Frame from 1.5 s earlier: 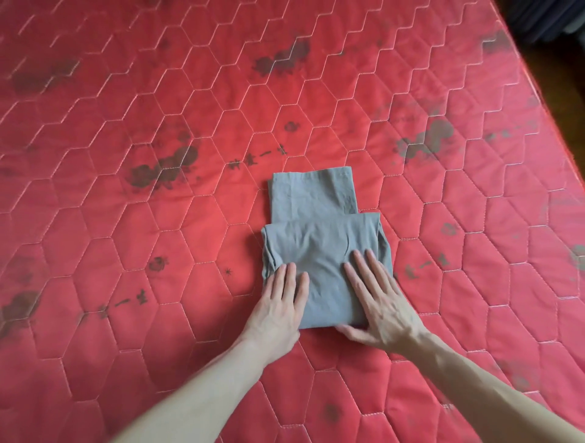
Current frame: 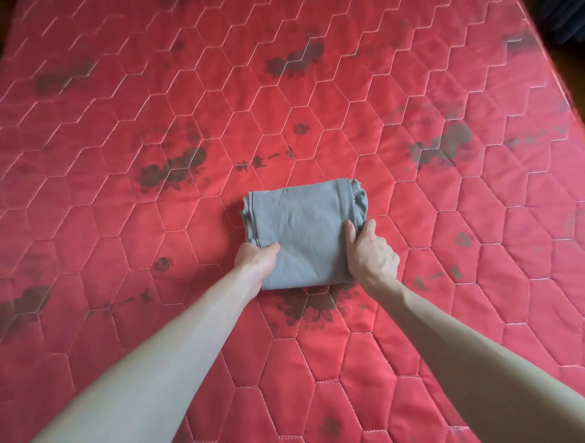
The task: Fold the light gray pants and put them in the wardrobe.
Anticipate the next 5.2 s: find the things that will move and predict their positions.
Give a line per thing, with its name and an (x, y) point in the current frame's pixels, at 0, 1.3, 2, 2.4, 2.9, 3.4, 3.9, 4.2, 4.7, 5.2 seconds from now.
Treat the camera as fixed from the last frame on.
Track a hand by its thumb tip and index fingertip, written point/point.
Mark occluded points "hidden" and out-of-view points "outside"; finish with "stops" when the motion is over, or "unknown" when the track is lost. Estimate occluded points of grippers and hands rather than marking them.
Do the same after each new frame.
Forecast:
right hand: (352, 221)/(364, 237) (336, 237)/(351, 211) unknown

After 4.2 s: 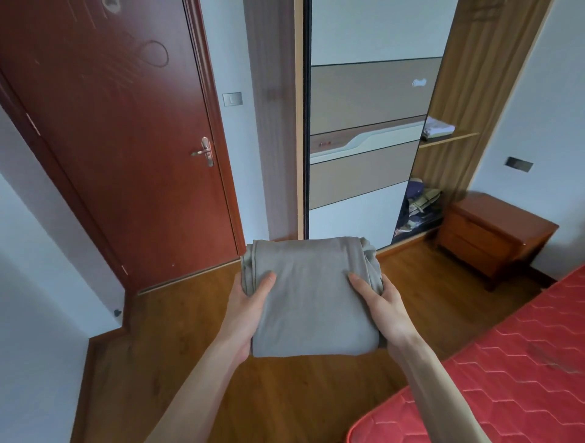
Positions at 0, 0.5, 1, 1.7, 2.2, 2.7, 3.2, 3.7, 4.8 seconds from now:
light gray pants: (313, 297) (335, 214) (367, 184) (412, 159) (464, 143) (481, 136) (490, 122) (482, 120) (444, 112)
left hand: (276, 269)/(266, 263) (312, 185)/(303, 185) (349, 160)/(348, 162) (399, 138)/(398, 141) (453, 123)/(452, 124) (470, 119)/(466, 122) (480, 107)/(478, 109) (472, 109)/(470, 110) (436, 107)/(432, 105)
right hand: (351, 273)/(356, 271) (364, 201)/(370, 201) (390, 171)/(401, 175) (432, 147)/(440, 150) (487, 132)/(493, 135) (505, 123)/(511, 127) (511, 111)/(514, 115) (500, 110)/(502, 114) (454, 102)/(451, 104)

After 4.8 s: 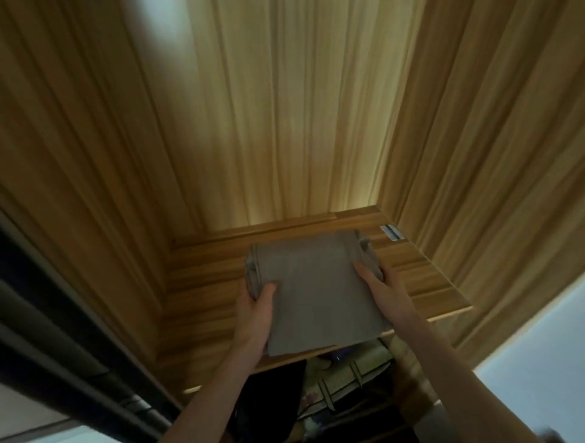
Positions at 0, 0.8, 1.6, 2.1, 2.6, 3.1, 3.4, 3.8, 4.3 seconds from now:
white and taupe sliding wardrobe door: (27, 411) (27, 411) (27, 411) (27, 411) (27, 411) (27, 411) (27, 411) outside outside
left hand: (274, 279)/(265, 265) (277, 284)/(263, 271) (299, 292)/(284, 273) (240, 325)/(223, 290) outside/(58, 416) outside unknown
right hand: (357, 262)/(359, 255) (338, 264)/(340, 260) (322, 283)/(329, 263) (278, 309)/(289, 274) (134, 427)/(190, 355) outside outside outside outside

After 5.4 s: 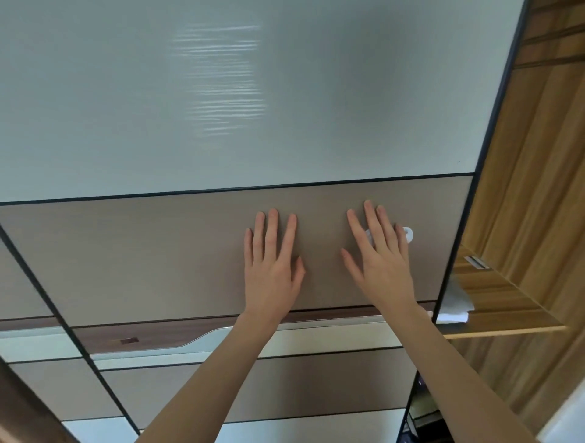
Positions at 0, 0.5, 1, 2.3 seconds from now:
white and taupe sliding wardrobe door: (256, 237) (311, 235) (352, 239) (412, 229)
left hand: (292, 254)/(286, 217) (334, 245)/(328, 209) (386, 251)/(390, 215) (489, 246)/(498, 209)
right hand: (348, 245)/(358, 212) (397, 242)/(420, 205) (435, 240)/(473, 200) (537, 237)/(575, 196)

